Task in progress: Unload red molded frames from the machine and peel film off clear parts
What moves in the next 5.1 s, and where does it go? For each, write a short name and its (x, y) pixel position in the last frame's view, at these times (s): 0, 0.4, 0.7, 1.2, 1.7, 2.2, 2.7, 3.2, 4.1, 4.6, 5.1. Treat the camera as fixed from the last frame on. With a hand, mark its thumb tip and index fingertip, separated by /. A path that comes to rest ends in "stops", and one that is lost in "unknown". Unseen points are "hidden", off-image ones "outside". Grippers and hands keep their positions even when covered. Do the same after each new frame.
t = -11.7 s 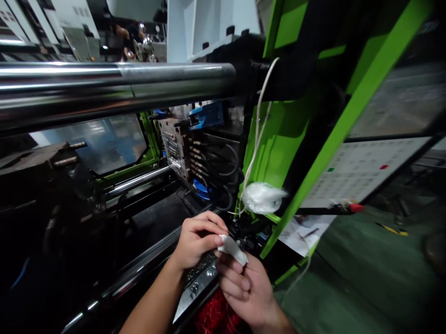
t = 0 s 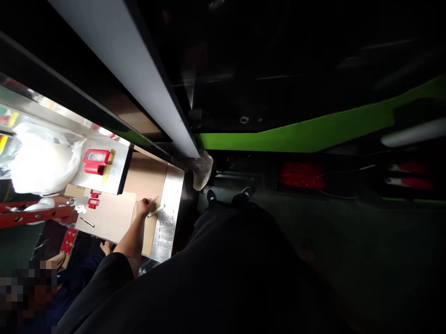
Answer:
clear plastic part: hidden (183, 206) (296, 238) outside outside outside outside outside hidden hidden hidden
left hand: (154, 197)/(152, 200) (187, 199)/(185, 199) (316, 253)/(293, 224) outside outside outside unknown

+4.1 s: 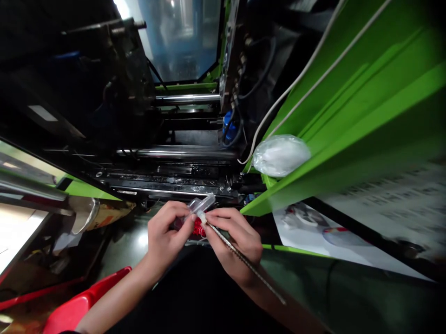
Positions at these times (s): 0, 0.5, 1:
white cotton wad: (202, 217) (205, 216) (194, 226)
clear plastic part: (201, 206) (203, 207) (186, 215)
thin metal rod: (245, 262) (246, 254) (239, 246)
left hand: (192, 216)/(192, 218) (198, 224)/(199, 216) (183, 215)/(189, 214)
right hand: (207, 225)/(204, 219) (210, 221)/(207, 215) (200, 228)/(195, 225)

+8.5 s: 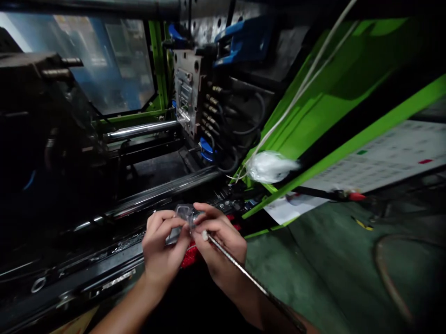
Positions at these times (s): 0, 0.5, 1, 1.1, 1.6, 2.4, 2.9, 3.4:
white cotton wad: (205, 236) (187, 254) (204, 225) (211, 227) (217, 223) (179, 231) (183, 236) (178, 244)
clear plastic part: (184, 219) (165, 208) (160, 235) (164, 241) (176, 240) (173, 233) stops
thin metal rod: (254, 281) (236, 292) (254, 265) (262, 263) (268, 258) (227, 273) (225, 264) (234, 252)
left hand: (187, 225)/(187, 225) (148, 232)/(154, 209) (153, 278)/(153, 241) (143, 272)/(141, 250) (157, 240)/(154, 240) (161, 244)/(156, 252) (165, 254)/(162, 256) (164, 247)/(168, 253)
right hand: (195, 230)/(194, 232) (176, 252)/(177, 254) (185, 237)/(198, 225) (189, 236)/(202, 225) (199, 233)/(210, 223) (178, 243)/(179, 227) (177, 247)/(183, 237) (181, 245)/(177, 239)

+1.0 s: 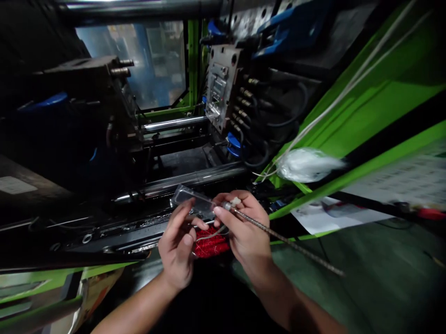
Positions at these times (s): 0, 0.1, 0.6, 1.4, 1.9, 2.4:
white cotton wad: (236, 201) (242, 203) (248, 202) (211, 204) (215, 207) (209, 214)
clear plastic part: (195, 203) (199, 207) (208, 211) (204, 206) stops
thin metal rod: (284, 239) (294, 238) (300, 236) (255, 243) (254, 235) (264, 227)
left hand: (189, 232)/(189, 207) (181, 227)/(180, 211) (192, 208)/(188, 210) (193, 214)/(188, 220) (197, 221)/(195, 221) (197, 214)/(199, 220)
right hand: (217, 208)/(229, 202) (221, 207)/(233, 201) (230, 207)/(240, 202) (209, 214)/(212, 200) (209, 216)/(215, 208) (211, 216)/(210, 208)

